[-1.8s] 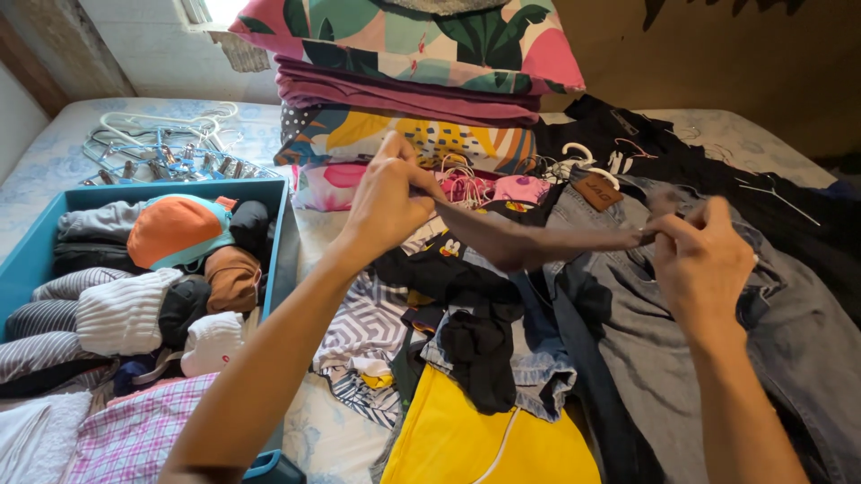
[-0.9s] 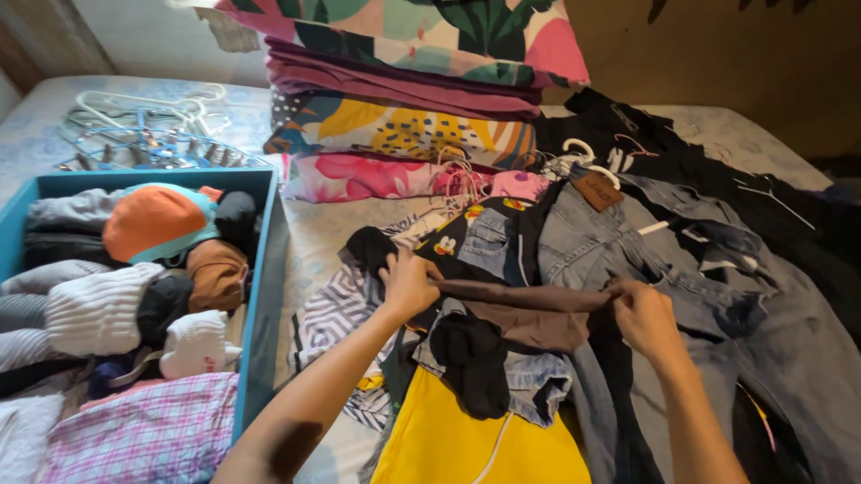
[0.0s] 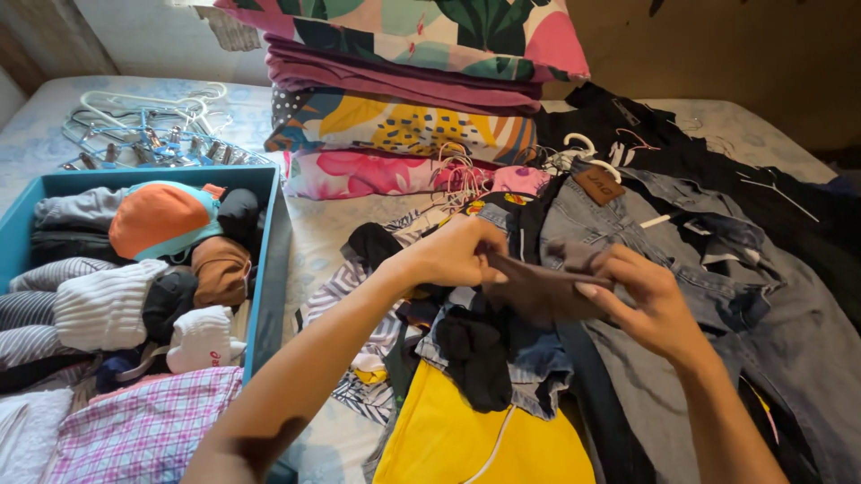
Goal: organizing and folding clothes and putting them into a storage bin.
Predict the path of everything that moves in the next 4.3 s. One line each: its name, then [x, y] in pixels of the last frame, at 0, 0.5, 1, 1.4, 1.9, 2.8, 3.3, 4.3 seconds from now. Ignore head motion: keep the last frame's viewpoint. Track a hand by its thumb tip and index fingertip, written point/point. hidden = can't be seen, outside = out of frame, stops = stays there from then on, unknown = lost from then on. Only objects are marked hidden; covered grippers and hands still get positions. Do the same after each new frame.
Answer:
brown socks: [545, 288] [535, 320] [551, 260] [511, 273] [512, 282] [503, 319] [404, 323] [219, 358]
left hand: [494, 275]/[493, 264] [535, 298]/[516, 290] [505, 278]/[485, 224] [522, 275]/[524, 262] [513, 291]/[475, 267] [505, 330]/[483, 322] [384, 319]/[387, 324] [111, 360]/[91, 361]
right hand: [583, 294]/[594, 284] [585, 319]/[604, 336] [579, 269]/[583, 279] [542, 278]/[534, 272] [540, 281]/[532, 272] [534, 308]/[523, 302] [425, 320]/[411, 316] [216, 344]/[198, 343]

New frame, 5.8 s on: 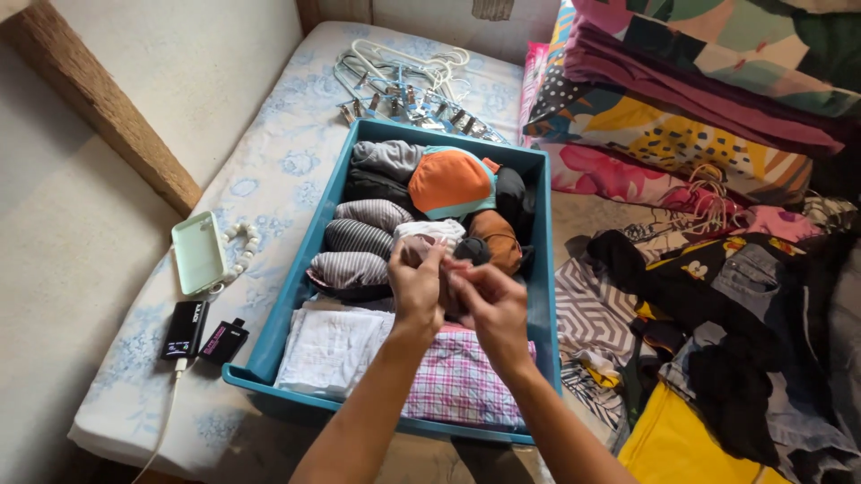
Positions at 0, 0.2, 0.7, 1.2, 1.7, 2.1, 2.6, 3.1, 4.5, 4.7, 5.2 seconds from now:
brown socks: [444, 276] [456, 257] [459, 277] [484, 296] stops
pair of black socks: [652, 280] [652, 280] [652, 280] [637, 278] [620, 259] [661, 255] [660, 260] [716, 315] [746, 277] [727, 270] [733, 285]
pair of black socks: hidden hidden [733, 335] [733, 335] [754, 311] outside outside stops
left hand: [438, 239]/[431, 240] [480, 253]/[460, 247] [475, 291]/[482, 271] [673, 323]/[675, 289] [663, 253]/[654, 253] [737, 225]/[729, 225] [701, 241]/[692, 204] [787, 307]/[761, 298] [745, 214]/[755, 191] [754, 212]/[748, 196] [775, 266]/[828, 222]
right hand: [461, 279]/[458, 276] [522, 300]/[519, 293] [717, 388]/[742, 381] [762, 366]/[773, 345] [740, 329]/[763, 305] [834, 292]/[837, 290] [781, 411]/[795, 395] [834, 349]/[800, 338] outside [848, 317]/[852, 298] [817, 289]/[814, 271]

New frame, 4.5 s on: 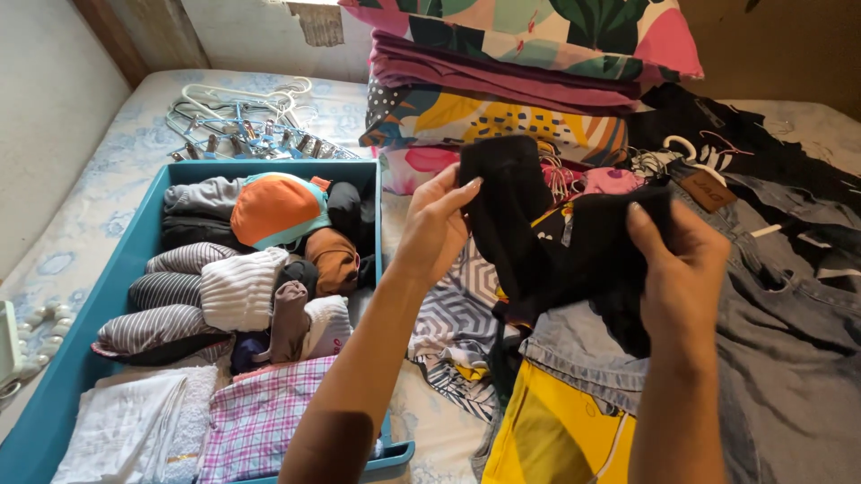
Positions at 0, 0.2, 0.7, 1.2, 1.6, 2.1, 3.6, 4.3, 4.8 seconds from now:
pair of black socks: [545, 242] [522, 240] [529, 253] [514, 289] [528, 305] [492, 272] [521, 226] [536, 279] [547, 265]
left hand: [475, 183]/[487, 158] [478, 179]/[473, 165] [482, 229]/[512, 175] [521, 238]/[514, 221] [521, 281]/[514, 248] [477, 233]/[471, 210] [500, 217]/[494, 183] [543, 240]/[545, 212] [545, 235]/[532, 211]
right hand: [633, 210]/[627, 202] [569, 263]/[566, 244] [556, 242]/[553, 224] [565, 299]/[560, 284] [554, 272]/[552, 257] [574, 261]/[564, 247] [543, 224]/[566, 192] [580, 211]/[568, 201] [581, 220]/[587, 218]

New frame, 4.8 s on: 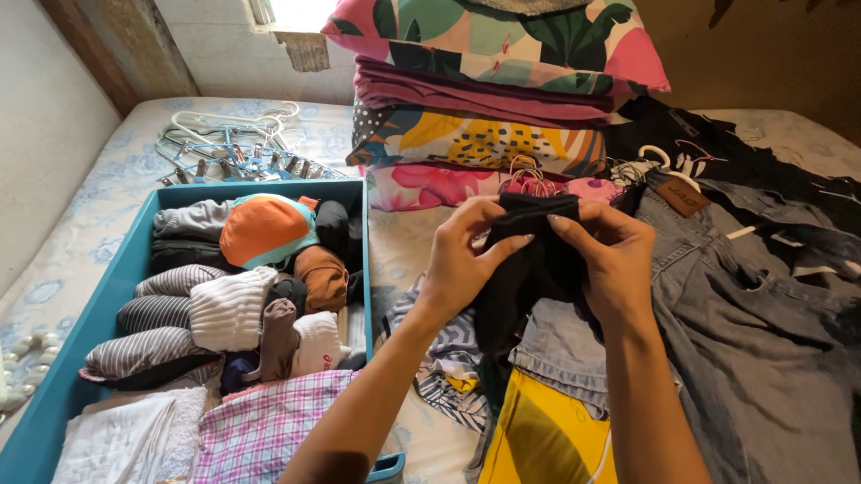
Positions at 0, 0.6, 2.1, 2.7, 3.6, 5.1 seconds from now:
pair of black socks: [527, 269] [519, 272] [496, 248] [503, 249] [546, 261] [489, 294]
left hand: [523, 240]/[509, 217] [523, 250]/[523, 238] [470, 207]/[486, 207] [483, 217]/[502, 218] [535, 281]/[542, 260] [466, 265]/[479, 266]
right hand: [556, 225]/[562, 223] [537, 222]/[556, 197] [521, 295]/[530, 291] [520, 289]/[529, 261] [535, 281]/[563, 225] [507, 295]/[504, 262]

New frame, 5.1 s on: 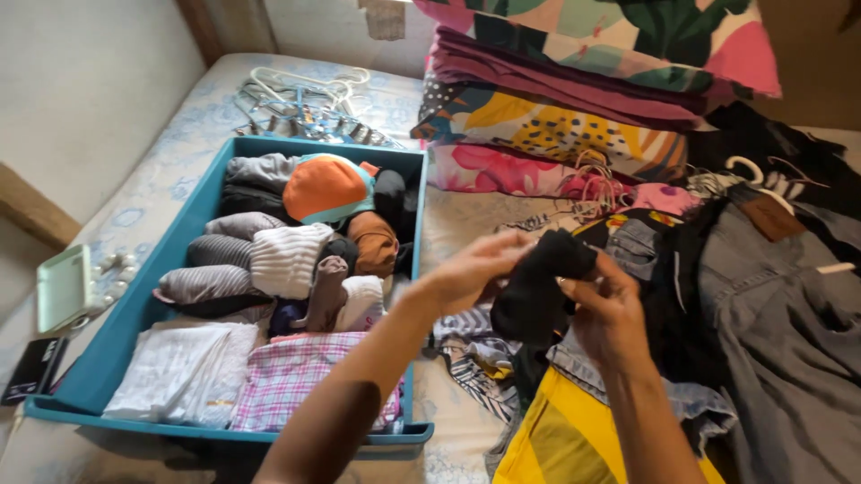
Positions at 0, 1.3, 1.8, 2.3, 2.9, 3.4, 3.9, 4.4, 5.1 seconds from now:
pair of black socks: [541, 285] [421, 225] [403, 266] [403, 272] [416, 274] stops
pair of black socks: [673, 336] [673, 336] [673, 336] [673, 336] [729, 331] [775, 362] [758, 367] [715, 278] [658, 254]
left hand: [524, 251]/[537, 255] [415, 241]/[395, 258] [388, 217]/[389, 241] [412, 250]/[413, 236] [654, 325]/[652, 290] [675, 319]/[656, 290] [648, 341]/[667, 338] [751, 223]/[725, 213] [624, 240]/[632, 238]
right hand: [565, 286]/[566, 252] [429, 231]/[450, 211] [448, 257]/[452, 246] [602, 279]/[608, 276] [766, 319]/[773, 323] [832, 320]/[840, 306] [813, 339]/[815, 331] [746, 252]/[748, 239] [686, 303]/[686, 287]

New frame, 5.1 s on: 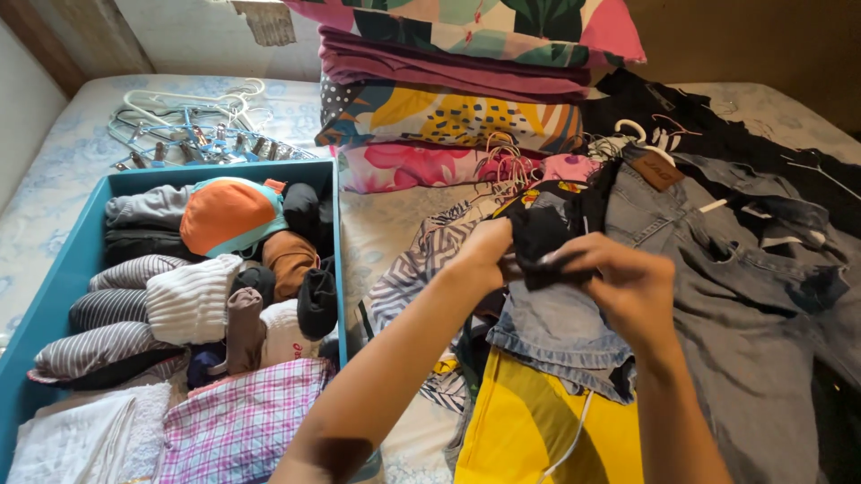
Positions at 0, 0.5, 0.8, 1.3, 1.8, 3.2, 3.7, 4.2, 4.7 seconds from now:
pair of black socks: [541, 242] [560, 236] [558, 248] [546, 261] [530, 263] [454, 265] [256, 322] [204, 383] [204, 383]
left hand: [524, 224]/[531, 221] [537, 244]/[546, 245] [530, 259]/[530, 251] [521, 266]/[540, 219] [519, 248]/[519, 233] [428, 274]/[429, 249] [217, 339]/[202, 339] [164, 313]/[142, 285] [214, 291]/[211, 254]
right hand: [572, 285]/[567, 272] [575, 276]/[584, 256] [598, 278]/[578, 258] [592, 241]/[567, 242] [528, 303]/[550, 259] [453, 273]/[466, 226] [253, 338]/[257, 323] [198, 346]/[196, 327] [243, 312]/[251, 275]

